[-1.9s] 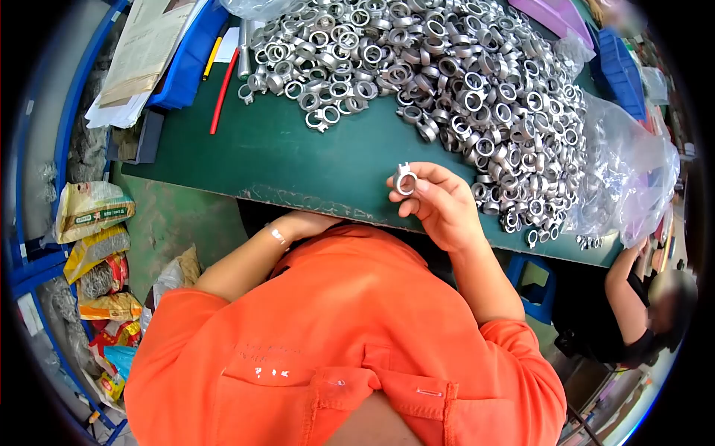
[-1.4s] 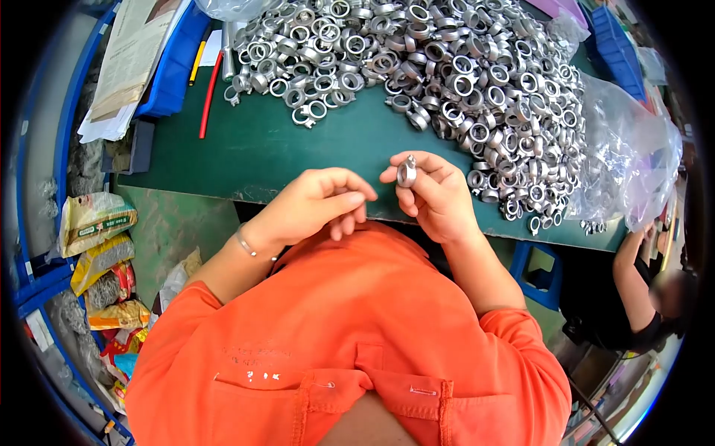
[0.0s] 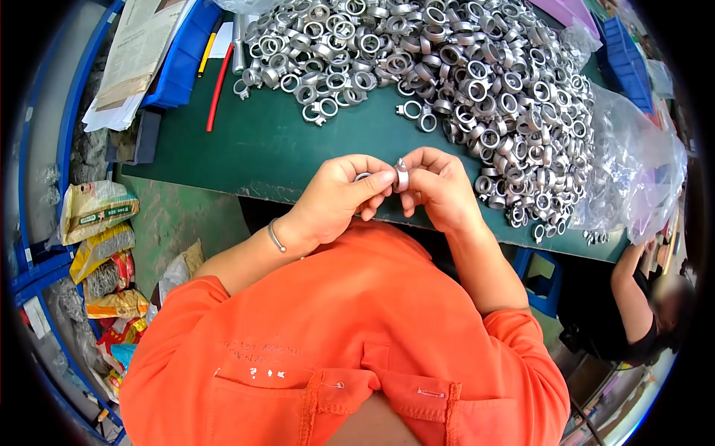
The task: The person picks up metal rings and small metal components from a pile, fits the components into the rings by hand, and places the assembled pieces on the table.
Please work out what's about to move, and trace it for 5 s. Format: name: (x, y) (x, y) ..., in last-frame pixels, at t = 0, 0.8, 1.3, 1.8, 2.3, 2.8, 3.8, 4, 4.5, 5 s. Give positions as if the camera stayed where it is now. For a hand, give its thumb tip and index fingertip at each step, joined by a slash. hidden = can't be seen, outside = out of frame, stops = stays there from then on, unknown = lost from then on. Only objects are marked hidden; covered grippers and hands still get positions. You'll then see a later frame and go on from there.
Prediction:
silver metal ring with lug: (363, 177) (363, 179) (356, 176) (355, 173) (353, 170) (345, 164) (351, 177) (354, 185) (347, 175) hidden
silver metal ring with lug: (401, 177) (391, 174) (392, 170) (389, 177) (389, 162) hidden hidden hidden hidden hidden
silver metal ring with lug: (427, 123) (427, 123) (427, 123) (427, 123) (427, 123) (427, 123) (392, 167) (397, 172) (402, 170) (353, 176)
left hand: (389, 172)/(394, 178) (383, 171)/(391, 173) (378, 168)/(384, 171) (380, 183)/(385, 172) (382, 171)/(383, 164) (371, 156)/(374, 161) (383, 178)/(384, 173) (385, 188)/(385, 181) (376, 175)/(374, 169) (372, 168)/(372, 174)
right hand: (405, 172)/(398, 169) (406, 180)/(400, 173) (397, 171)/(397, 157) (396, 185)/(397, 171) (402, 171)/(398, 160) outside (396, 182)/(395, 177) (411, 172)/(404, 158) (402, 185)/(410, 151) (416, 133)/(415, 116)

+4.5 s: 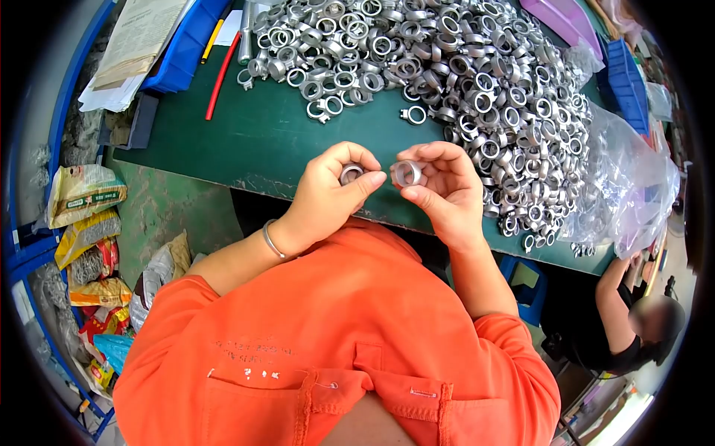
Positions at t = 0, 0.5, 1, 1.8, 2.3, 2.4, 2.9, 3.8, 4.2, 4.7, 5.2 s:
silver metal ring with lug: (406, 174) (355, 176) hidden hidden hidden hidden hidden hidden hidden hidden hidden
silver metal ring with lug: (416, 114) (415, 114) (386, 161) (389, 166) (339, 170) (330, 165) hidden hidden hidden hidden hidden
silver metal ring with lug: hidden hidden hidden hidden hidden (371, 112) (378, 163) (347, 187) (341, 189) hidden hidden
silver metal ring with lug: hidden hidden hidden hidden hidden hidden (355, 96) (355, 96) (360, 131) (376, 166) (384, 171)
left hand: (380, 177)/(378, 171) (376, 170)/(375, 176) (372, 161)/(377, 165) (366, 154)/(380, 162) (359, 162)/(359, 165) (353, 158)/(354, 159) (367, 169)/(370, 170) (345, 151)/(357, 157) (347, 155)/(352, 158) (369, 185)/(367, 180) (369, 184)/(366, 177)
right hand: (406, 189)/(417, 156) (420, 138)/(420, 121) (392, 174)/(389, 172) (392, 179)/(399, 165) (367, 103)/(375, 99) (371, 123)/(378, 119) (386, 179)/(383, 167) (366, 129)/(364, 122) (370, 141)/(373, 137) (391, 168)/(385, 155) (382, 186)/(383, 155)

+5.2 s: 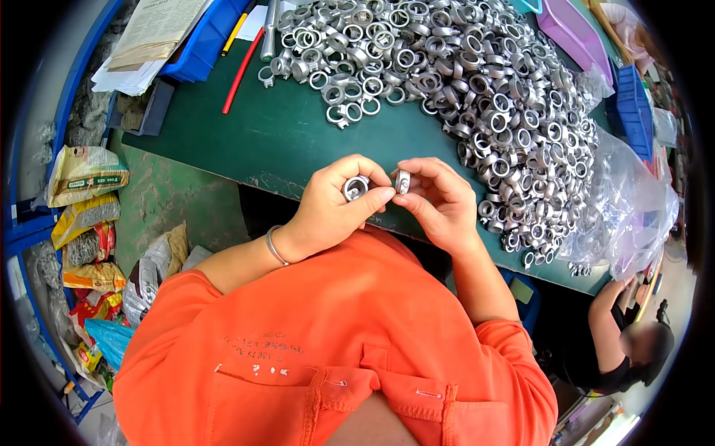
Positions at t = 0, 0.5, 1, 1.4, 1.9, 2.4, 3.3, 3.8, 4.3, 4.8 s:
silver metal ring with lug: (402, 182) (376, 197) hidden hidden hidden hidden hidden hidden hidden hidden
silver metal ring with lug: hidden hidden hidden (375, 160) (382, 183) (384, 189) (352, 193) (335, 195) hidden hidden
silver metal ring with lug: hidden hidden hidden hidden hidden hidden (364, 168) (377, 184) (348, 193) hidden
silver metal ring with lug: hidden hidden hidden hidden hidden hidden (322, 120) (322, 120) (322, 120) (349, 155)
left hand: (386, 193)/(384, 186) (371, 173)/(386, 178) (308, 216)/(318, 222) (372, 158)/(388, 159) (321, 235)/(324, 225) (366, 190)/(369, 177) (346, 168)/(355, 172) (365, 196)/(363, 190) (339, 165)/(357, 172) (330, 162)/(335, 168)
right hand: (398, 196)/(401, 166) (386, 216)/(402, 203) (380, 123)/(382, 112) (381, 173)/(385, 170) (383, 202)/(401, 172) (388, 199)/(400, 179) (367, 184)/(371, 178) (389, 175)/(383, 157) (380, 177)/(361, 172) (355, 169)/(355, 161)

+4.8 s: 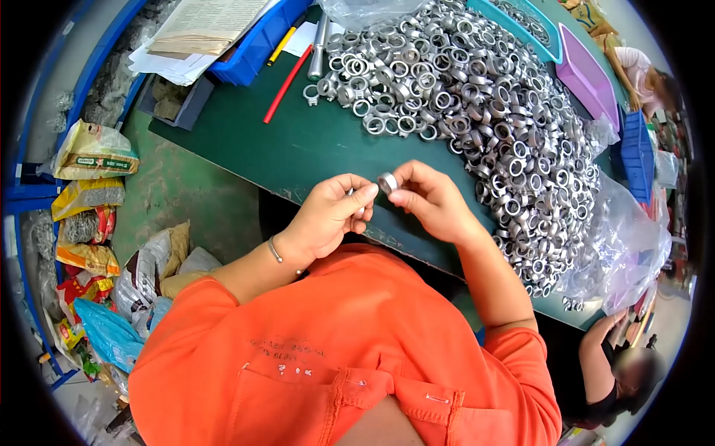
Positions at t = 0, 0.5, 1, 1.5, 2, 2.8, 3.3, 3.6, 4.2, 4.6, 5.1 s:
silver metal ring with lug: (388, 183) (411, 199) (401, 200) hidden hidden hidden hidden hidden hidden hidden hidden
silver metal ring with lug: hidden hidden hidden (387, 147) (401, 194) (377, 221) hidden hidden hidden hidden hidden
handful of silver metal rings: hidden hidden hidden hidden hidden (345, 91) (337, 64) (386, 121) (436, 189) stops
silver metal ring with lug: hidden hidden hidden hidden hidden hidden hidden hidden (458, 217) (444, 215) (437, 235)
left hand: (370, 186)/(373, 193) (401, 216)/(402, 211) (390, 203)/(393, 196) (365, 185)/(368, 181) (396, 202)/(395, 200) (379, 196)/(391, 204) (324, 229)/(331, 238) (339, 219)/(345, 226) (406, 196)/(416, 196) (350, 245)/(354, 239) (427, 246)/(430, 240)
right hand: (391, 195)/(392, 189) (412, 214)/(417, 188) (412, 205)/(421, 191) (396, 160)/(402, 157) (406, 211)/(411, 202) (404, 229)/(399, 222) (312, 105)/(314, 83) (336, 164)/(334, 143) (475, 220)/(480, 213) (439, 226)/(449, 222) (444, 238)/(449, 233)

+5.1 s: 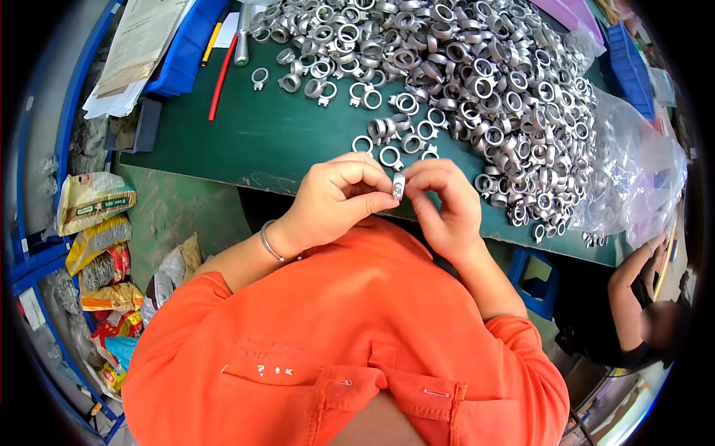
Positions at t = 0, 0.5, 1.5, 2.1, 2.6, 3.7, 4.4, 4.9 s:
silver metal ring with lug: (398, 186) (402, 180) (354, 184) (348, 187) hidden hidden hidden hidden
silver metal ring with lug: (390, 156) (390, 156) (394, 175) (391, 181) (372, 170) hidden hidden hidden
silver metal ring with lug: (412, 144) (412, 144) (412, 144) (412, 144) (412, 144) (400, 172) (375, 186) hidden
silver metal ring with lug: hidden hidden hidden (427, 155) (427, 155) (427, 155) (427, 155) (413, 172)
left hand: (389, 201)/(390, 193) (381, 174)/(388, 173) (383, 191)/(383, 182) (388, 198)/(379, 180) (366, 177)/(381, 169) (385, 189)/(388, 180) (371, 160)/(393, 164) (389, 182)/(391, 178)
right hand: (412, 187)/(412, 181) (404, 197)/(406, 174) (403, 183)/(408, 164) (393, 195)/(416, 181) (403, 194)/(408, 183) (397, 192)/(401, 159) (428, 175)/(429, 163) (419, 170)/(416, 154)

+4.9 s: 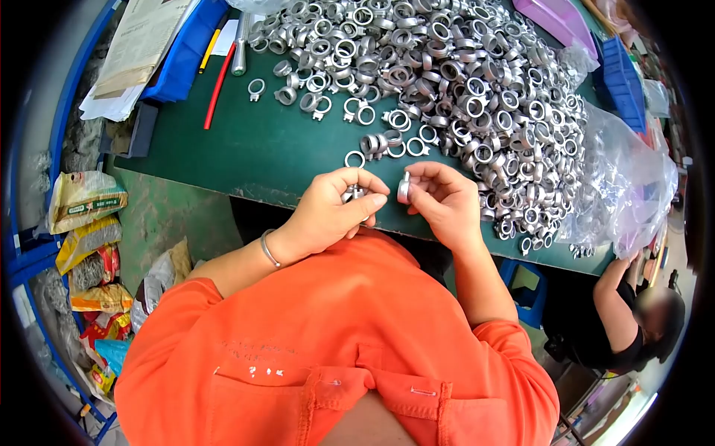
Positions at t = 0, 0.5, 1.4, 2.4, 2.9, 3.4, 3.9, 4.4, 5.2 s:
silver metal ring with lug: (416, 146) (416, 146) (407, 181) (394, 202) (352, 190) (360, 181) (360, 190) (361, 200) (359, 199)
silver metal ring with lug: hidden hidden (396, 150) (396, 150) (392, 142) (396, 172) (395, 185) (399, 199) (398, 196)
left hand: (381, 198)/(382, 195) (386, 214)/(385, 205) (304, 214)/(316, 215) (318, 236)/(326, 234) (352, 173)/(368, 176) (378, 180)/(385, 179) (389, 198)/(389, 189) (390, 208)/(392, 202) (385, 200)/(389, 199)
right hand: (409, 187)/(407, 171) (415, 181)/(399, 173) (411, 193)/(416, 190) (398, 217)/(414, 199) (399, 155)/(396, 144) (401, 184)/(406, 180) (398, 198)/(400, 191) (404, 196)/(396, 189) (408, 180)/(395, 186)

